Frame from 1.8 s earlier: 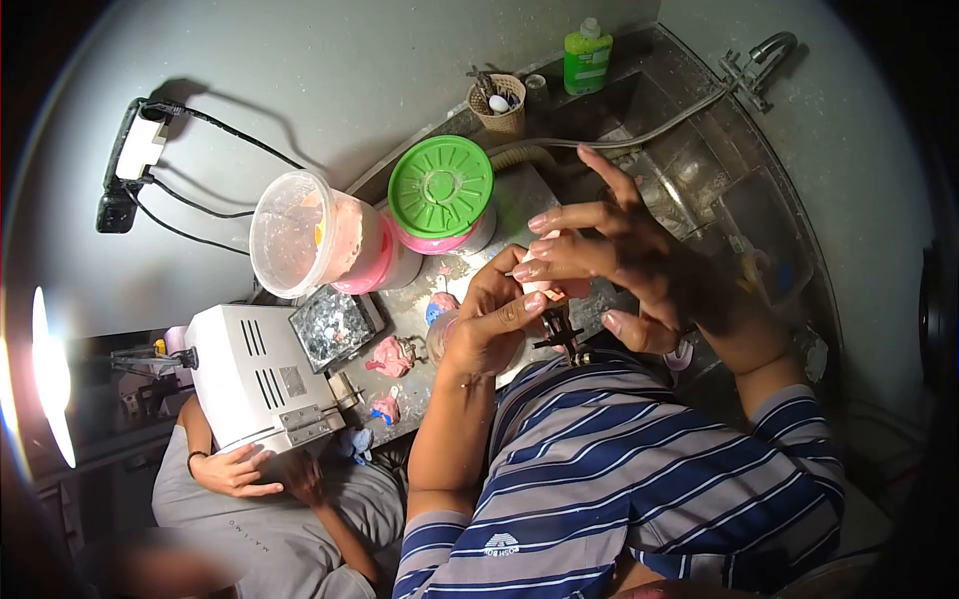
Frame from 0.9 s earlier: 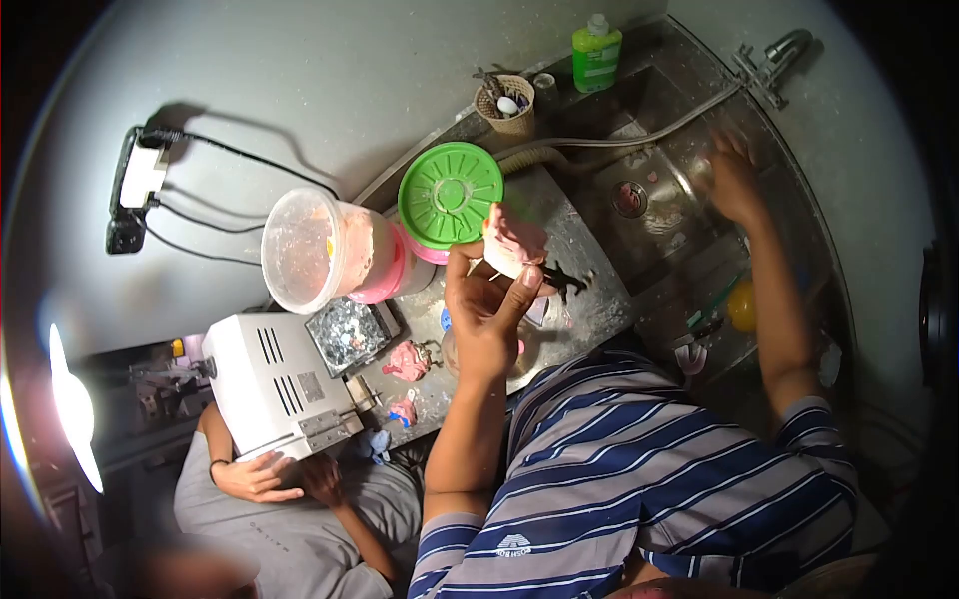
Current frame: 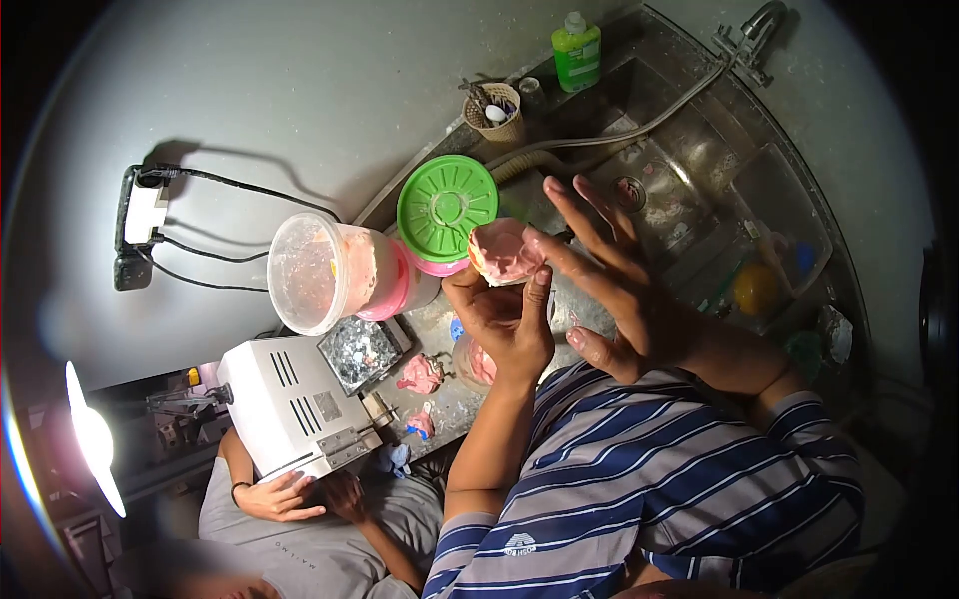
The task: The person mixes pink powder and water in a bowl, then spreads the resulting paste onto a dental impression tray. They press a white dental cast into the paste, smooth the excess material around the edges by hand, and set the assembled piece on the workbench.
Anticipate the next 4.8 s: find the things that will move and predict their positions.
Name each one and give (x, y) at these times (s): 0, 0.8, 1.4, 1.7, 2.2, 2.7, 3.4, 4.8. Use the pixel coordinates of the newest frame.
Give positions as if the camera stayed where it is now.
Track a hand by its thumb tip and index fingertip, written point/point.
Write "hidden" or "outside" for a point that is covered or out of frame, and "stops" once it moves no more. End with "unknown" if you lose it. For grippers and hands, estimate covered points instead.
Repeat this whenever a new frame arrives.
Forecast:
white dental cast with metal hinge: (505, 252) (522, 262) (546, 281) (534, 267) (543, 276) (549, 304) (538, 306) (501, 293)
left hand: (542, 271)/(488, 253) (495, 310)/(531, 255) (497, 302)/(554, 268) (540, 304)/(529, 251) (507, 313)/(543, 265) (491, 309)/(550, 279) (477, 304)/(525, 301) (436, 318)/(505, 277)
right hand: (581, 328)/(542, 235) (732, 109)/(705, 89) (637, 320)/(562, 211) (624, 322)/(573, 200) (625, 325)/(565, 215) (618, 305)/(557, 255) (723, 69)/(694, 41) (584, 356)/(524, 282)

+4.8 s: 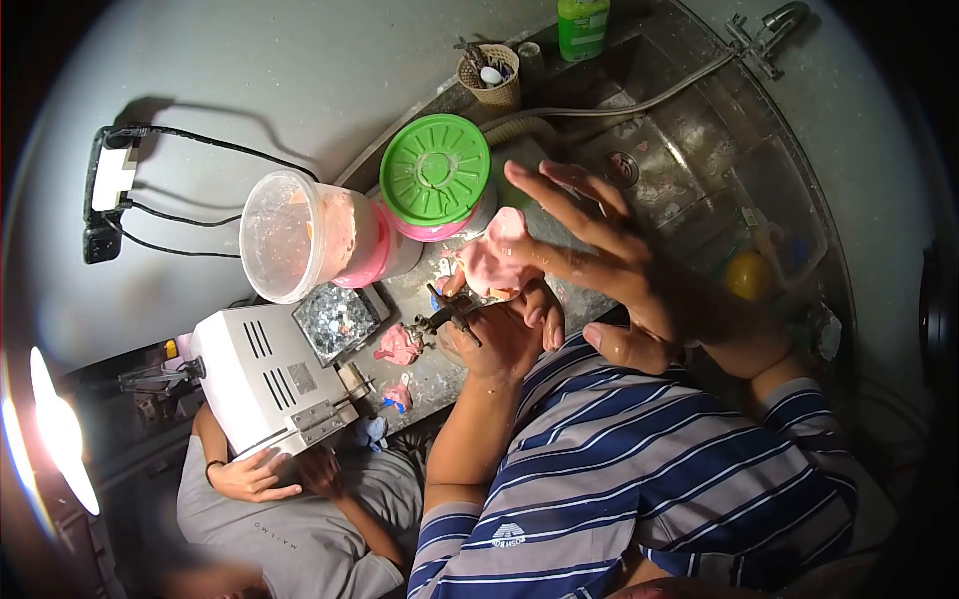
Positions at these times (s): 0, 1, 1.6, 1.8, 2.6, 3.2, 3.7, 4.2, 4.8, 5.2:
white dental cast with metal hinge: (494, 261) (494, 267) (496, 267) (498, 270) (508, 281) (569, 246) (561, 251) (562, 270) stops
clear mixing bowl: (453, 331) (453, 331) (453, 331) (453, 331) (453, 331) (453, 331) (453, 331) (458, 344) (392, 383) (391, 291)
pink spatula: hidden hidden hidden hidden hidden (495, 322) (496, 319) (491, 312) (422, 289) (391, 254)
left hand: (421, 285)/(500, 243) (473, 273)/(518, 226) (465, 277)/(521, 232) (469, 273)/(520, 228) (485, 273)/(528, 237) (570, 255)/(567, 235) (565, 285)/(560, 267) (451, 351)/(452, 346) (372, 404)/(350, 318) (351, 316)/(340, 242)
right hand: (591, 335)/(526, 248) (594, 317)/(527, 239) (588, 339)/(530, 238) (600, 328)/(539, 235) (601, 328)/(573, 224) (617, 228)/(592, 159) (494, 322)/(492, 300) (492, 330)/(494, 301) (450, 336)/(409, 307) (428, 288)/(440, 261)

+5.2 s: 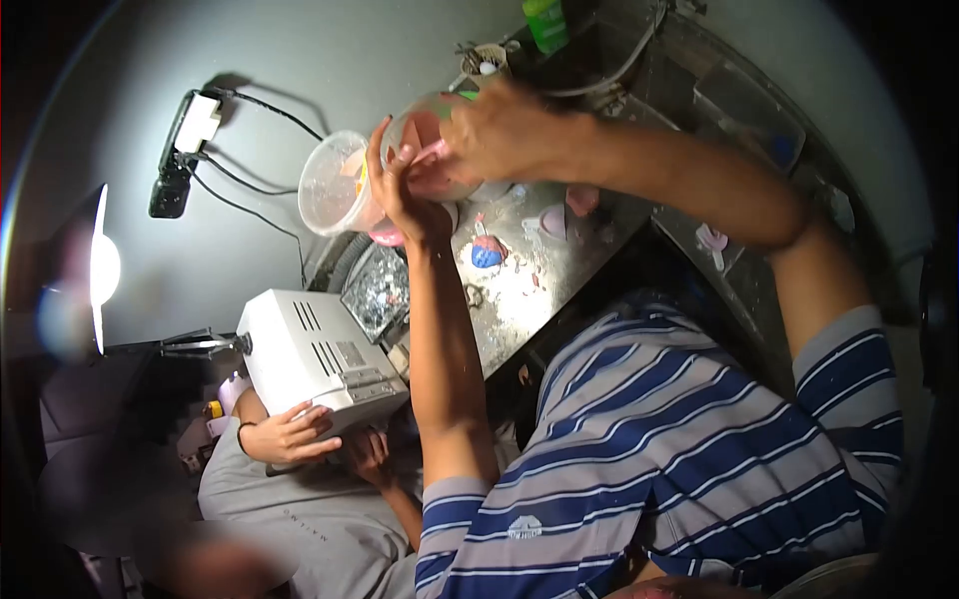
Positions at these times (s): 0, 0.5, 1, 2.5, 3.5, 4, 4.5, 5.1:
clear mixing bowl: (435, 148) (451, 107) (449, 144) (476, 249) (483, 299) stops
pink spatula: (432, 153) (466, 109) (460, 130) (536, 265) (568, 228) (572, 223) (567, 212) (561, 219)
white impression tray: (551, 223) (551, 223) (551, 223) (551, 223) (554, 224) (556, 224) (548, 211) (476, 206)
left hand: (405, 152)/(395, 121) (427, 102)/(395, 75) (391, 164)/(388, 140) (438, 272)/(447, 243) (538, 233)/(529, 221) (537, 236)/(529, 218) (541, 223)/(545, 233) (482, 232)/(489, 235)
right hand: (462, 138)/(469, 122) (477, 88)/(480, 80) (460, 120)/(482, 121) (530, 250)/(553, 272) (570, 224)/(576, 249) (573, 219)/(570, 244) (570, 210)/(568, 235) (565, 210)/(566, 233)

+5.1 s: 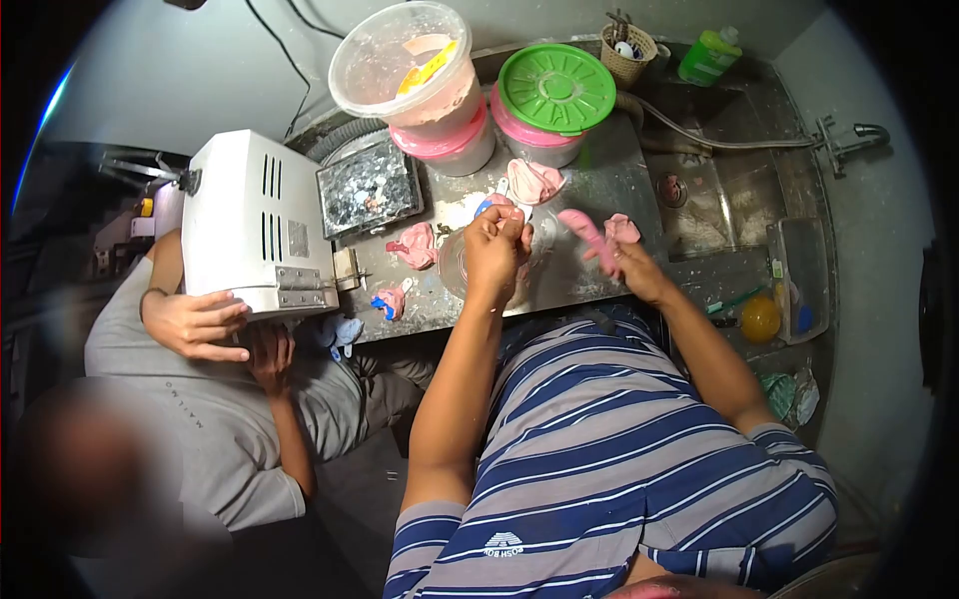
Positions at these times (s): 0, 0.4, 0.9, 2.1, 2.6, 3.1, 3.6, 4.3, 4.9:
white dental cast with metal hinge: (622, 231) (622, 231) hidden (612, 244) (631, 203) (663, 149) (569, 173) (602, 181) (613, 244)
pink spatula: (593, 240) (545, 187) (557, 233) (498, 256) stops
white impression tray: (532, 183) (530, 239) (447, 277) (598, 192) (631, 146) (577, 153) (522, 173) (590, 184) (620, 227)
left hand: (518, 209)/(522, 217) (507, 255)/(512, 262) (465, 283)/(474, 291) (582, 226)/(589, 227) (599, 196)/(607, 198) (521, 178)/(519, 188) (515, 178)/(503, 186) (510, 155)/(527, 166) (594, 204)/(602, 216)
right hand: (606, 241)/(591, 259) (587, 195)/(575, 183) (552, 249)/(539, 223) (624, 240)/(612, 229) (654, 220)/(635, 204) (699, 147)/(648, 125) (592, 212)/(575, 146) (607, 195)/(591, 161) (617, 235)/(602, 244)

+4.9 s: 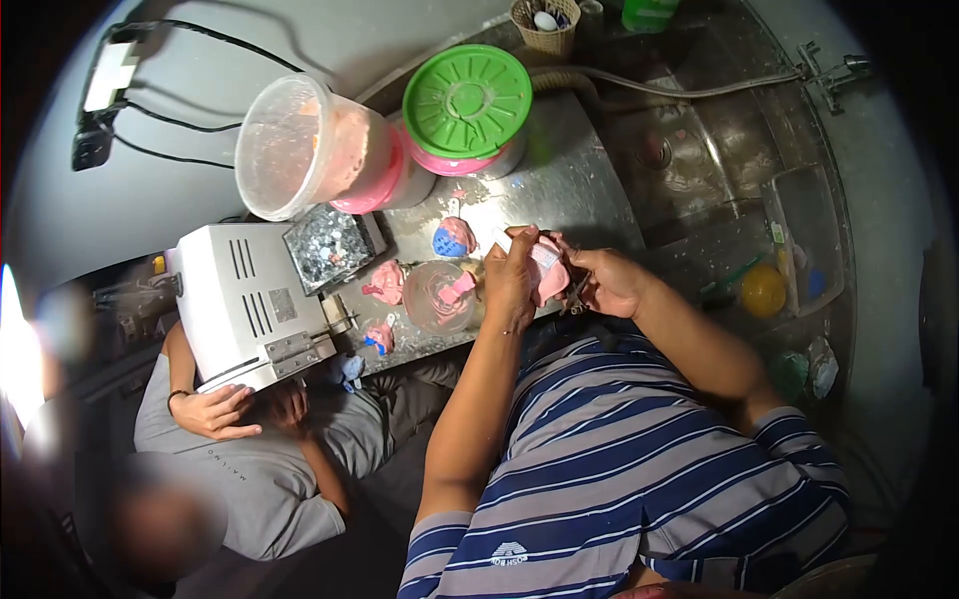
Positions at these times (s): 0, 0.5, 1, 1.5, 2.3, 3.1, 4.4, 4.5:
white dental cast with metal hinge: (557, 267) (548, 274) (550, 279) (497, 166) (588, 1) (564, 10) (584, 84) (579, 79)
white impression tray: (541, 270) (531, 275) (530, 287) (539, 126) hidden hidden (598, 59) (594, 55)
left hand: (529, 226)/(544, 234) (510, 239)/(537, 235) (460, 259)/(543, 243) (438, 131)/(471, 106) outside outside (540, 44)/(557, 16) (544, 46)/(560, 17)
right hand: (565, 251)/(550, 264) (549, 245)/(543, 262) (535, 276)/(570, 281) (677, 52)/(731, 84) (752, 78)/(745, 61) (672, 142)/(683, 28) (677, 119)/(652, 43) (679, 127)/(647, 55)

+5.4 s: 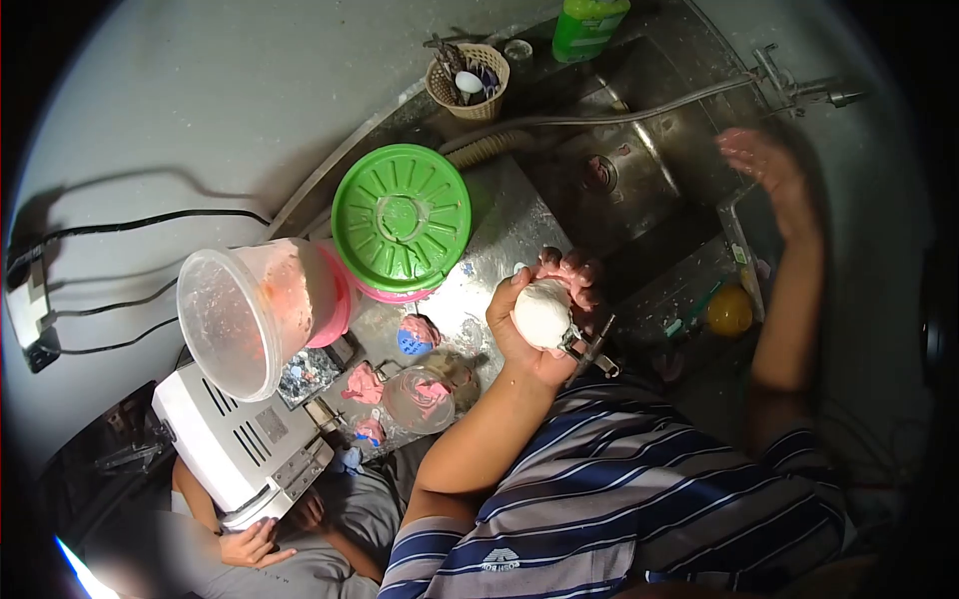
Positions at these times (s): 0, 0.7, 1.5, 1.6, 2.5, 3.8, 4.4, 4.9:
white dental cast with metal hinge: (544, 313) (549, 307) (563, 337) (565, 340) (583, 355) hidden (575, 405) (564, 407)
white impression tray: (560, 279) (556, 290) (551, 303) (553, 306) (560, 320) (563, 321) (553, 374) (537, 382)
left hand: (513, 272)/(545, 271) (525, 267)/(555, 261) (491, 272)/(582, 271) (497, 276)/(580, 280) (490, 283)/(600, 293) (518, 280)/(574, 315) (482, 318)/(589, 340) (463, 329)/(570, 334)
right hand: (766, 151)/(737, 134) (615, 358)/(576, 319) (660, 358)/(601, 314) (658, 359)/(597, 314) (639, 361)/(573, 317) (620, 401)/(568, 378) (588, 426)/(532, 387) (571, 446)/(523, 393)

